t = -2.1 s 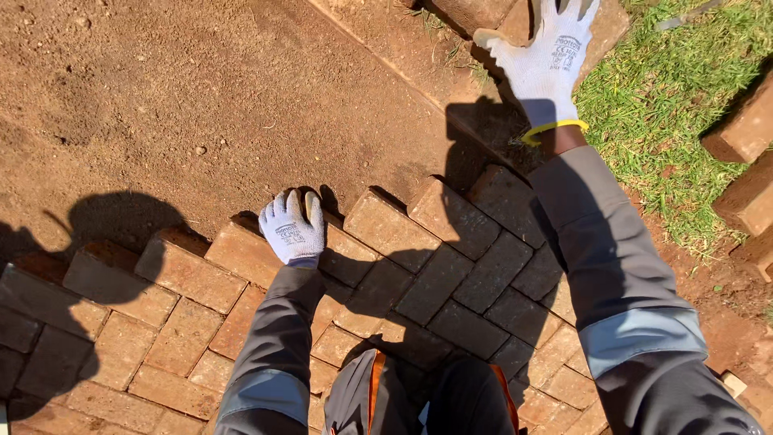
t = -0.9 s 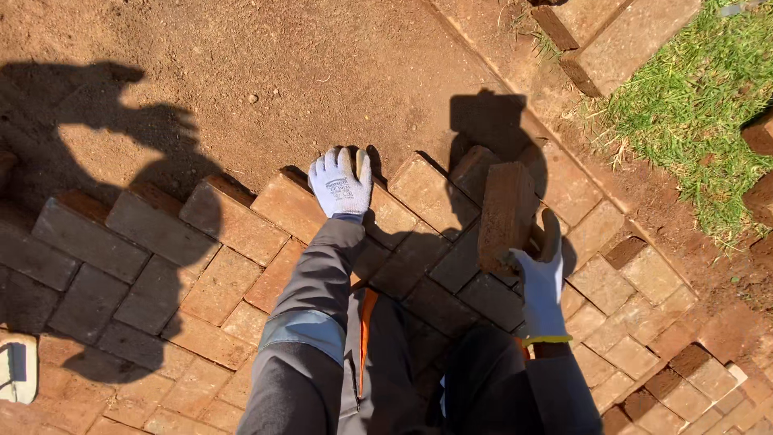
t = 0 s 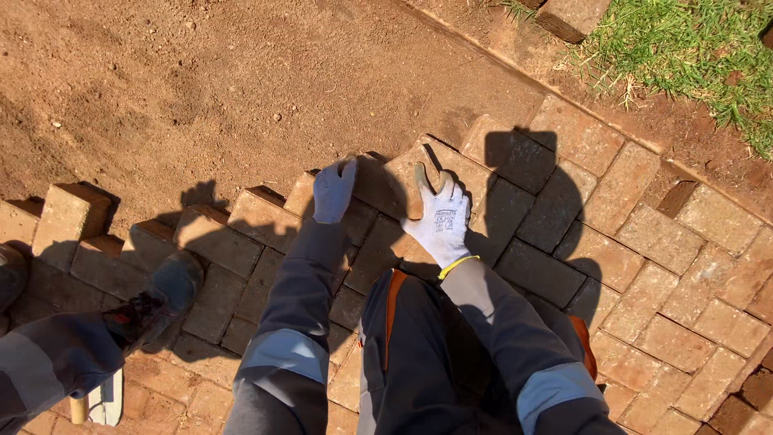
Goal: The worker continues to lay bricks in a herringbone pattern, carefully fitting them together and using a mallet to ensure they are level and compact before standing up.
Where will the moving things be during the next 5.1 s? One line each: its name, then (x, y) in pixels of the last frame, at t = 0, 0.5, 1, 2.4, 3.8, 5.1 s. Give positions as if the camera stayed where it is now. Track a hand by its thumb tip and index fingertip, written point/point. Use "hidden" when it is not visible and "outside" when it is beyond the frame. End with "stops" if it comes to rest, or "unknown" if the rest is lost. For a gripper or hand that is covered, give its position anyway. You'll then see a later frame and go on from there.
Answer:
reddish-brown paving brick: (417, 184) (418, 194) (430, 205) (431, 207) (420, 210) (403, 112)
left hand: (358, 162)/(355, 172) (357, 158)/(353, 169) (366, 163)/(361, 165) (457, 219)/(398, 216) (453, 213)/(392, 218) (440, 122)/(374, 84)
right hand: (403, 227)/(419, 182) (408, 240)/(425, 205) (413, 250)/(435, 202) (533, 177)/(557, 166) (540, 167)/(555, 158) (534, 178)/(552, 160)

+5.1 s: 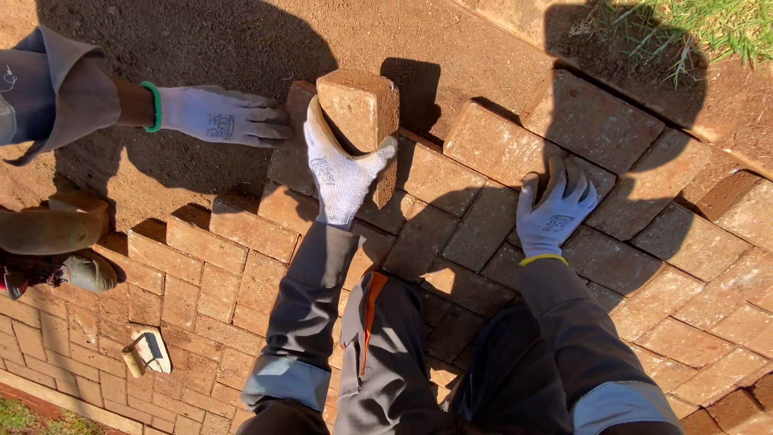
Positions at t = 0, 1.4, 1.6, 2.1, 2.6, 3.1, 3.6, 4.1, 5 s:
reddish-brown paving brick: (360, 121) (381, 81) (383, 83) (383, 86) (382, 87) (390, 96) (373, 103) stops
left hand: (397, 143)/(314, 97) (408, 105)/(344, 48) (414, 109)/(345, 52) (410, 114)/(350, 58) (405, 112)/(350, 52) (425, 71)/(403, 55) (445, 189)/(438, 154) (451, 189)/(447, 147) (413, 177)/(395, 144)
right hand: (529, 185)/(555, 162) (540, 180)/(560, 162) (539, 183)/(561, 161) (539, 180)/(559, 161) (531, 179)/(554, 171) (538, 177)/(558, 159) (521, 186)/(549, 174) (557, 144)/(606, 142) outside

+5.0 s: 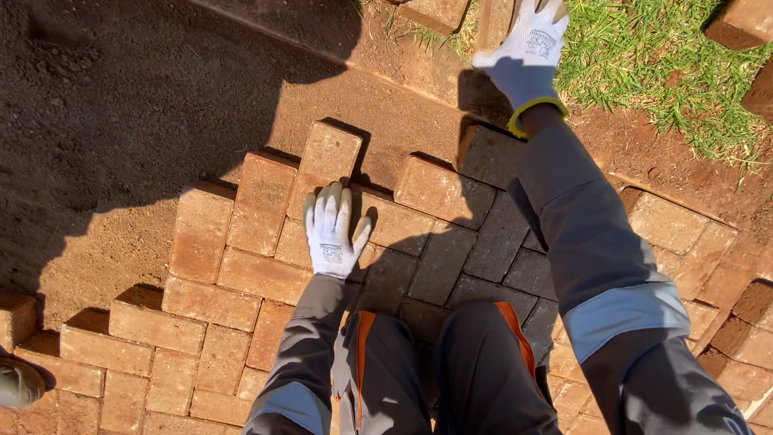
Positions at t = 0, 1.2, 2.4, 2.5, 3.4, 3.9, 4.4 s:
reddish-brown paving brick: (501, 24) (318, 218) (406, 244) (411, 239) (390, 140) (386, 142) (396, 133)
left hand: (370, 223)/(350, 195) (290, 231)/(263, 214) (336, 235)/(334, 219) (339, 233)/(334, 212) (348, 197)/(326, 174) stops
right hand: (466, 57)/outside (337, 258)/(324, 215) (406, 285)/(433, 216) (411, 278)/(437, 207) (420, 108)/(401, 105) (383, 93)/(355, 100) (444, 131)/(440, 107)

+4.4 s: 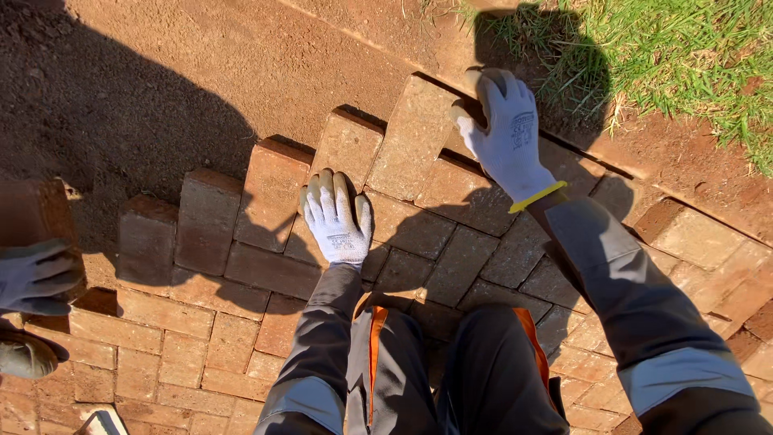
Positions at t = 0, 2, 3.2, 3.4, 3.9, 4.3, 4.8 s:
reddish-brown paving brick: hidden outside (457, 240) (439, 231) (416, 224) (411, 213) (506, 235)
left hand: (363, 204)/(341, 180) (377, 205)/(347, 185) (451, 112)/(453, 91) (456, 107)/(453, 88) (450, 99)/(445, 96) (447, 101)/(443, 98) (388, 199)/(363, 192)
right hand: (475, 135)/(473, 110) (484, 6)/outside (433, 272)/(455, 230) (420, 269)/(434, 220) (409, 259)/(413, 215) (404, 254)/(400, 215) (481, 281)/(517, 230)

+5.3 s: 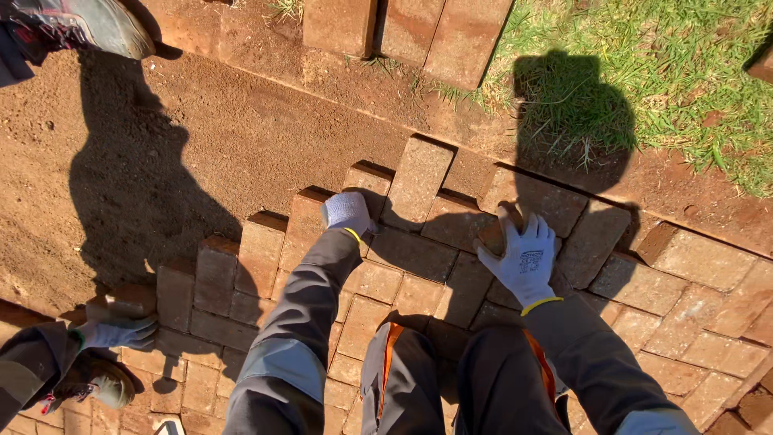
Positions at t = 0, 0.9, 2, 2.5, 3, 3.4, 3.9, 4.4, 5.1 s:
reddish-brown paving brick: (499, 236) (512, 218) (496, 210) (501, 237) (483, 257) (354, 175) (352, 131) (355, 122) (353, 119)
left hand: (369, 221)/(357, 218) (374, 227)/(358, 224) (378, 228)/(363, 220) (372, 228)/(352, 218) (398, 226)/(391, 216) (359, 166)/(338, 141) (328, 131)/(319, 138) (344, 127)/(330, 110) (322, 138)/(311, 137)
right hand: (476, 247)/(502, 211) (476, 255)/(500, 226) (479, 246)/(509, 220) (484, 265)/(522, 234) (468, 285)/(532, 259) (373, 213)/(384, 157) (409, 169)/(427, 135) (436, 194)/(454, 168) (376, 142)/(378, 128)

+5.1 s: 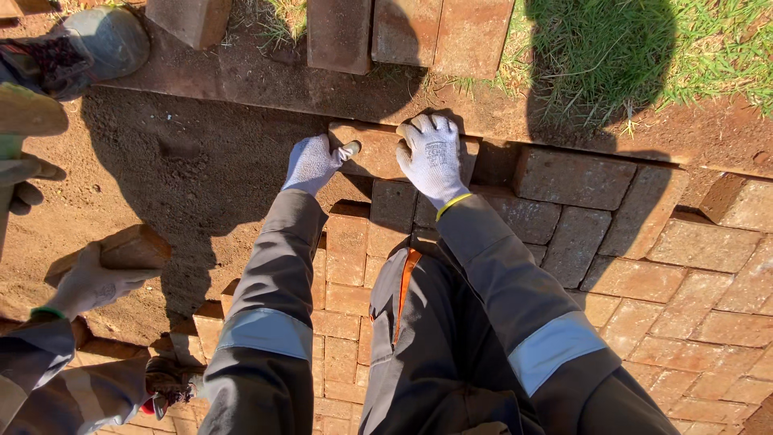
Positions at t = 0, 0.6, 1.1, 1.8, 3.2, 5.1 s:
reddish-brown paving brick: (471, 36) (471, 36) (471, 36) (451, 103) (401, 179) (364, 221)
left hand: (342, 153)/(331, 155) (343, 155)/(329, 168) (361, 151)/(334, 168) (346, 149)/(336, 164) (352, 173)/(329, 174) (341, 227)/(345, 216)
right hand: (398, 150)/(397, 136) (408, 147)/(408, 130) (434, 72)/(464, 10) (436, 162)/(492, 110) (421, 225)/(413, 187) (389, 261)/(374, 216)

